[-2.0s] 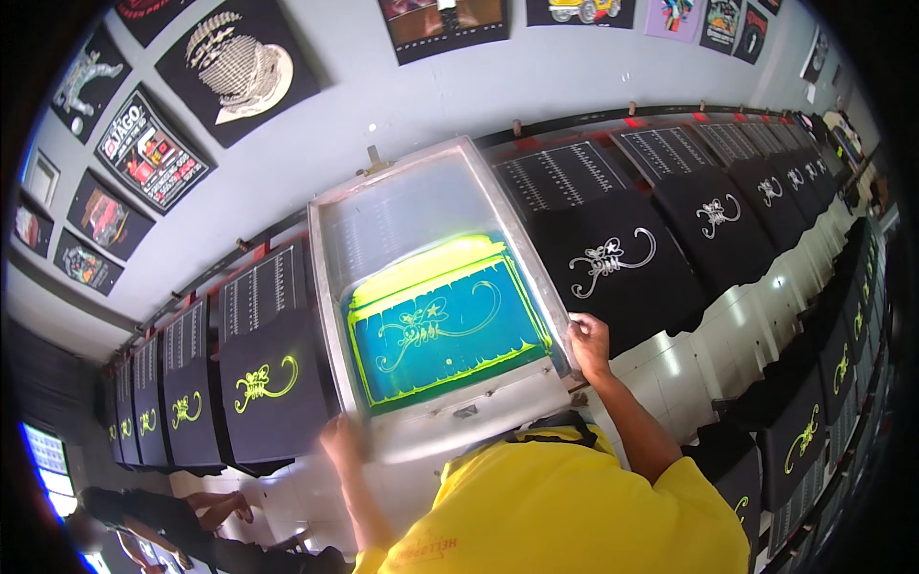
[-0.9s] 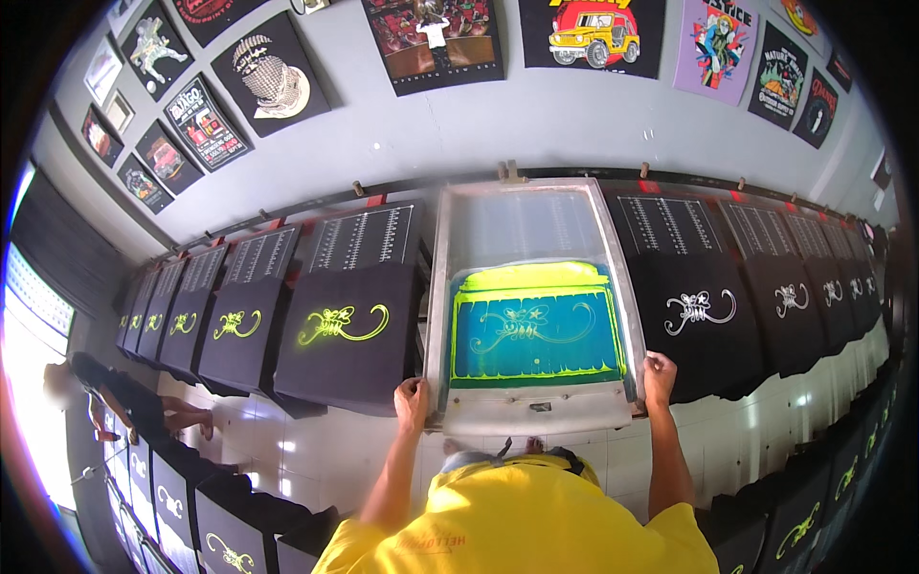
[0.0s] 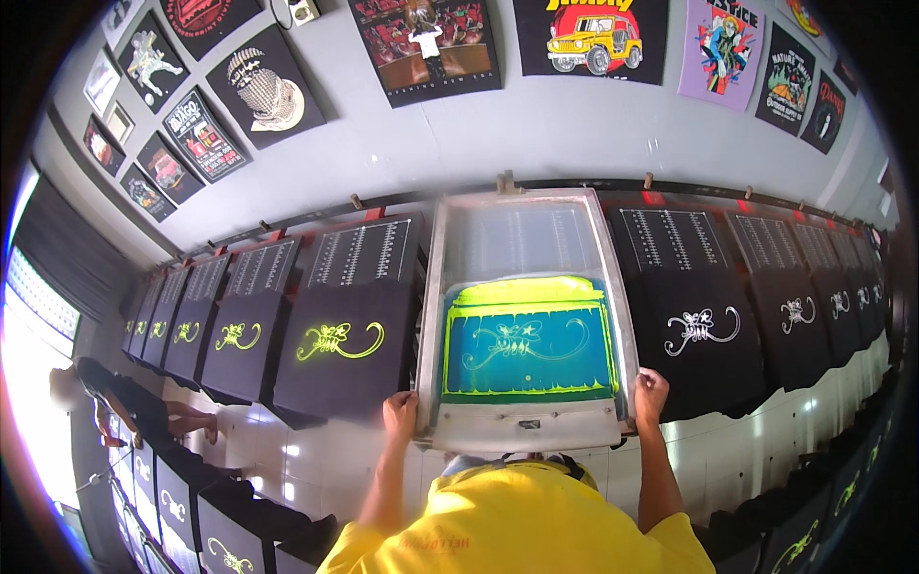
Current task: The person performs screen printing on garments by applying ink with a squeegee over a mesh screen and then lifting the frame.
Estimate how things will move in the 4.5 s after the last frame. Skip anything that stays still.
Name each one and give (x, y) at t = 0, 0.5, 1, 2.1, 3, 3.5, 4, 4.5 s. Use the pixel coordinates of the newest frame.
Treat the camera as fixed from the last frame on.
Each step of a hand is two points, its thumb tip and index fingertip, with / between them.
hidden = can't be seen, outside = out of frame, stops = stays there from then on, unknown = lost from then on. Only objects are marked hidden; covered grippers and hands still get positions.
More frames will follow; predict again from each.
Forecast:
long aluminium squeegee: (527, 426) (522, 427) (523, 426) (529, 307) (533, 360) (535, 423) stops
left hand: (413, 395)/(412, 394) (417, 395)/(417, 397) (427, 425)/(441, 438) (532, 443)/(532, 462) (525, 444)/(528, 457) (528, 452)/(530, 457) (434, 420)/(444, 420) (416, 395)/(412, 405)
right hand: (639, 376)/(638, 370) (638, 376)/(637, 370) (576, 439)/(564, 418) (558, 316)/(557, 301) (562, 368)/(558, 350) (548, 451)/(555, 419) (631, 386)/(639, 371) (639, 377)/(639, 369)

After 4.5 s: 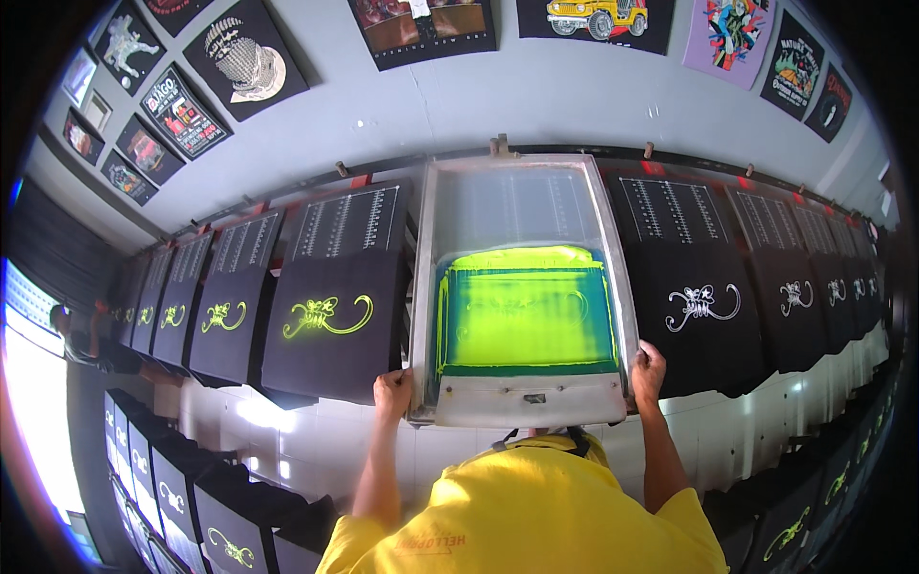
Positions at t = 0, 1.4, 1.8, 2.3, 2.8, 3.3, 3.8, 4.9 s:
long aluminium squeegee: (531, 402) (532, 358) (529, 396) (524, 296) (525, 352) (526, 377) (517, 283) (525, 409)
left hand: (408, 371)/(404, 380) (443, 367)/(450, 359) (443, 400)/(454, 385) (444, 302)/(453, 294) (434, 357)/(446, 345) (437, 383)/(450, 365) (439, 290)/(449, 278) (452, 431)/(459, 397)
right hand: (638, 352)/(638, 343) (611, 366)/(613, 352) (613, 400)/(609, 389) (601, 301)/(599, 291) (608, 355)/(605, 343) (609, 375)/(603, 363) (597, 284)/(596, 275) (583, 427)/(599, 393)

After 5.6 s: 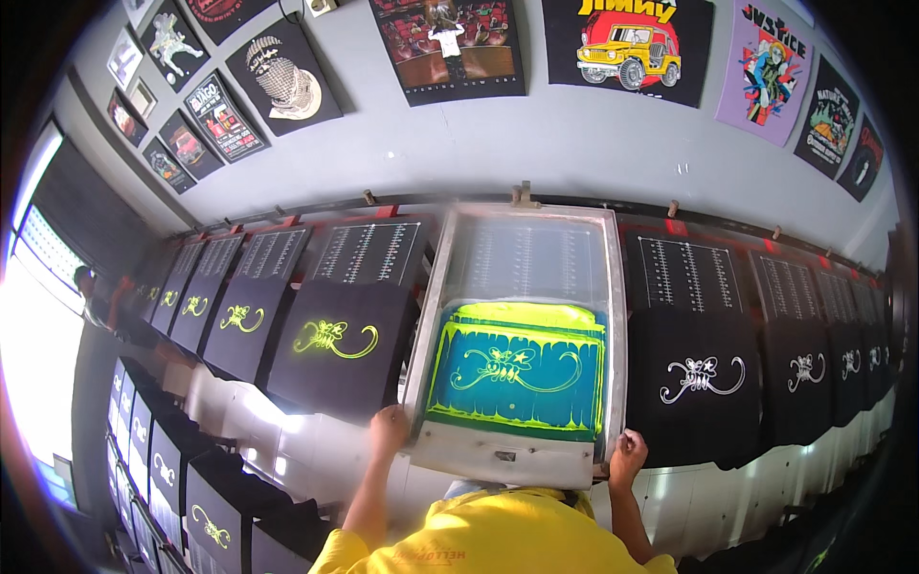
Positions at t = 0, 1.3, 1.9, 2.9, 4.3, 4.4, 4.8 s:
long aluminium squeegee: (504, 458) (517, 449) (520, 460) (513, 452) (509, 450) (505, 450) (504, 433)
left hand: (400, 406)/(400, 412) (400, 400)/(401, 405) (410, 409)/(413, 411) (408, 398)/(406, 409) (403, 396)/(403, 403) (413, 418)/(418, 424) (494, 478)/(499, 474)
right hand: (622, 437)/(622, 434) (631, 420)/(631, 411) (638, 426)/(641, 416) (632, 425)/(633, 416) (591, 431)/(599, 410) (557, 455)/(558, 429) (542, 456)/(530, 431)

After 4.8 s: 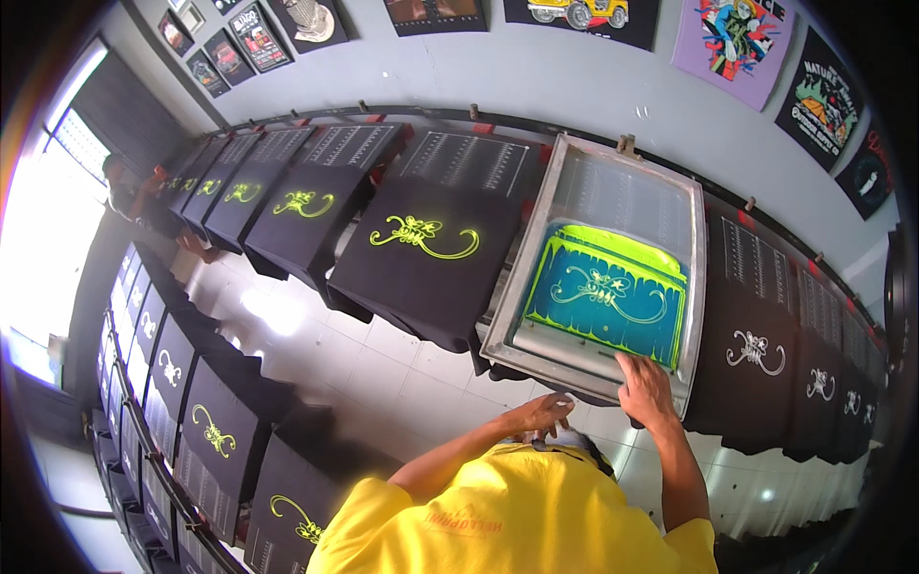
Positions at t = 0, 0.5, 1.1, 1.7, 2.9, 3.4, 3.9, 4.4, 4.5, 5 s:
long aluminium squeegee: (590, 357) (614, 318) (629, 255) (599, 359) (587, 376) (584, 379) (588, 374) (599, 357) (603, 345) (594, 368)
left hand: (573, 404)/(567, 403) (583, 395)/(582, 408) (579, 398)/(572, 414) (574, 400)/(564, 410) (481, 322)/(476, 323) (483, 318)/(480, 320) (492, 322)/(485, 315) (518, 341)/(536, 329) (524, 324)/(538, 316) (517, 346)/(530, 337)
right hand: (623, 387)/(620, 358) (637, 335)/(644, 321) (649, 268)/(651, 256) (617, 377)/(625, 358) (684, 378)/(692, 365) (684, 377)/(686, 370) (678, 380)/(688, 369) (661, 397)/(662, 370) (665, 379)/(667, 359) (657, 401)/(660, 386)

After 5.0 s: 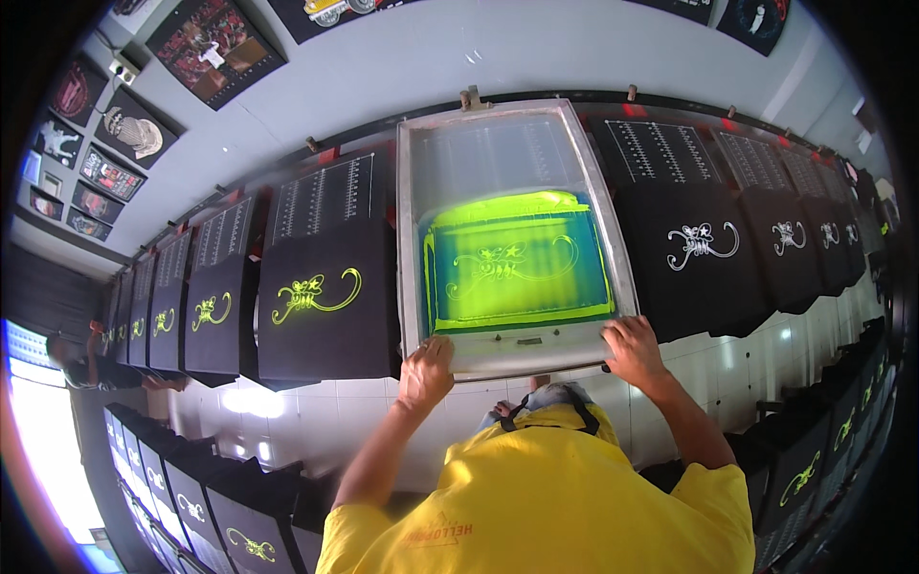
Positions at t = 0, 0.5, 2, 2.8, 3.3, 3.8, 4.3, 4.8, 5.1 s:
metal screen printing frame with teal mesh: (503, 230) (503, 230) (503, 230) (503, 230) (506, 233) (502, 232) (507, 233) (601, 213) (668, 216)
long aluminium squeegee: (528, 347) (512, 243) (510, 227) (524, 362) (520, 364) (517, 367) (520, 365) (627, 352) (692, 343)
left hand: (440, 361)/(448, 347) (430, 261)/(435, 253) (426, 247)/(429, 240) (443, 390)/(450, 359) (395, 346)/(391, 336) (394, 340)/(392, 344) (389, 338)/(393, 340) (495, 332)/(491, 334) (590, 322)/(583, 322)
right hand: (612, 348)/(608, 333) (591, 245)/(588, 235) (590, 228)/(590, 218) (585, 380)/(597, 339) (634, 309)/(635, 297) (630, 302)/(630, 295) (633, 300)/(632, 294) (712, 281)/(710, 274) (753, 284)/(751, 277)

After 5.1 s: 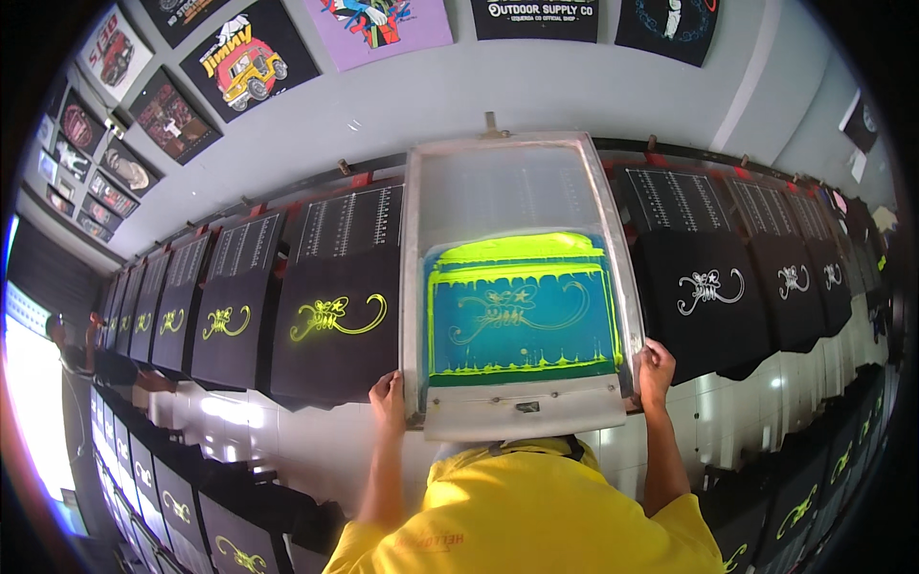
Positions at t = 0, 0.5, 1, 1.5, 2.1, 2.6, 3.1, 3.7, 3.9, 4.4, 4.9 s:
metal screen printing frame with teal mesh: (510, 273) (536, 272) (532, 268) (537, 267) stops
long aluminium squeegee: (526, 410) (548, 396) (545, 391) (547, 391) (548, 390) (552, 378) (555, 354) (545, 256) (544, 263) (558, 376) (558, 386)
left hand: (396, 374)/(400, 373) (427, 363)/(429, 367) (425, 359)/(426, 366) (427, 361)/(427, 367) (431, 363)/(430, 366) (543, 418)/(548, 424) (552, 411)/(554, 427) (555, 408)/(552, 430) (552, 409)/(550, 427) (553, 415)/(551, 423) (554, 418)/(556, 419)
right hand: (642, 348)/(642, 339) (656, 340)/(655, 332) (654, 335)/(652, 328) (651, 335)/(651, 328) (651, 332)/(652, 317) (597, 398)/(585, 369) (584, 361)/(585, 344) (569, 262)/(567, 249) (569, 267)/(569, 257) (584, 392)/(582, 371) (571, 414)/(576, 384)

